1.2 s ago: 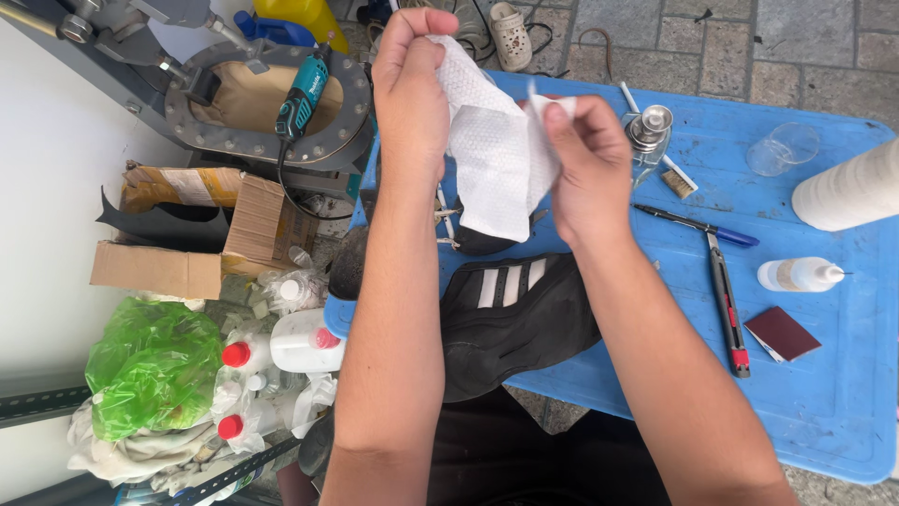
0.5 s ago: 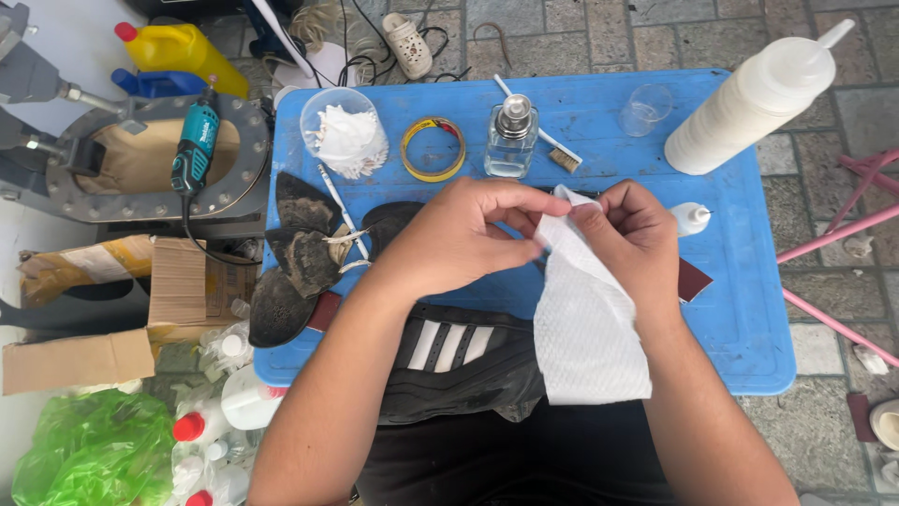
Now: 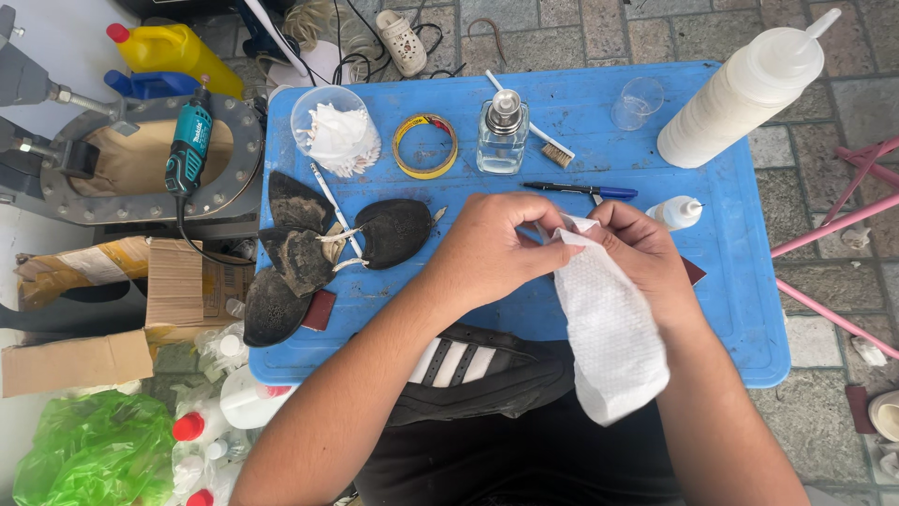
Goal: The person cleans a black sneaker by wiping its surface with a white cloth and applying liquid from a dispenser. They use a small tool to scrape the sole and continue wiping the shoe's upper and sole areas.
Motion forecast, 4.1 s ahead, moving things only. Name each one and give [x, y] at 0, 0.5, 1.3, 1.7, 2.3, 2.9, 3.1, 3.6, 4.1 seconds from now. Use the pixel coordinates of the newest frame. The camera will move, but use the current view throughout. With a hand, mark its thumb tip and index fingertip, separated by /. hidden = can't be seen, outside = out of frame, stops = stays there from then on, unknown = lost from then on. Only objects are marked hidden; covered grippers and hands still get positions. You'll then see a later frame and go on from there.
white cloth: [607, 323] [572, 278] [539, 305] [529, 297] [529, 271] [526, 282] stops
small black thread snips: hidden hidden [587, 298] [587, 298] [574, 289] [612, 351] [596, 330] [586, 325] [587, 317]
left hand: [578, 247]/[563, 239] [533, 219]/[509, 202] [557, 280]/[514, 238] [529, 287]/[549, 270] [530, 278]/[540, 249] [528, 306]/[561, 237] [524, 309]/[563, 238] stops
right hand: [593, 224]/[589, 238] [605, 313]/[617, 267] [539, 251]/[548, 186] [561, 226]/[577, 174] [571, 305]/[578, 281] [605, 323]/[586, 324] [591, 311]/[556, 305] [577, 304]/[554, 303] [575, 300]/[554, 302]

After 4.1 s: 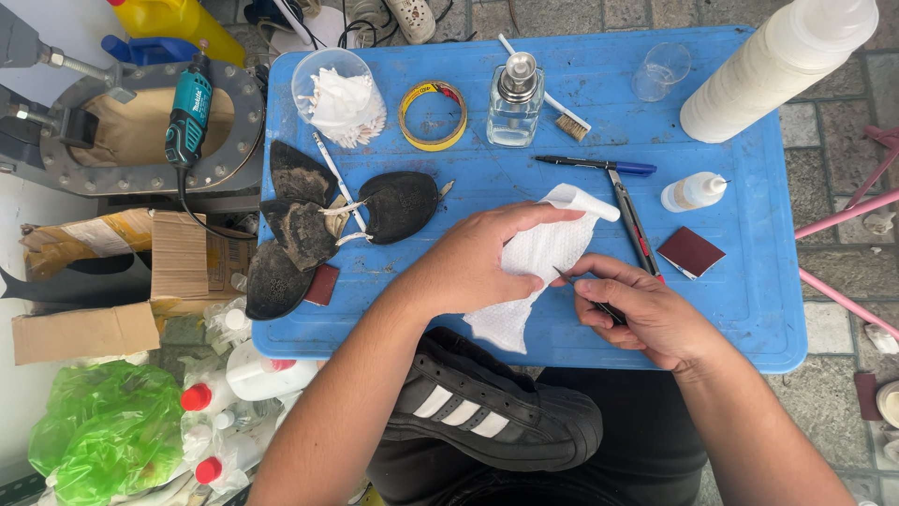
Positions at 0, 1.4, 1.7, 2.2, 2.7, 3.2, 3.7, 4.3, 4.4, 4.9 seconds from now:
small black thread snips: [596, 298] [586, 286] [584, 285] [578, 279] [582, 279] [578, 281] [588, 285] [586, 273] [587, 259] hidden
left hand: [535, 290]/[581, 213] [535, 289]/[576, 213] [540, 291]/[578, 213] [541, 287]/[579, 213] [538, 299]/[581, 208] [543, 304]/[583, 213] [542, 309]/[575, 211] [542, 297]/[570, 205] [541, 279]/[562, 207] [534, 278]/[550, 240]
right hand: [584, 279]/[562, 282] [575, 267]/[556, 271] [574, 265]/[562, 273] [568, 262]/[561, 265] [577, 261]/[566, 266] [562, 259]/[565, 275] [572, 262]/[556, 263] [571, 258]/[558, 253] [571, 266]/[578, 243] [551, 259]/[550, 214]

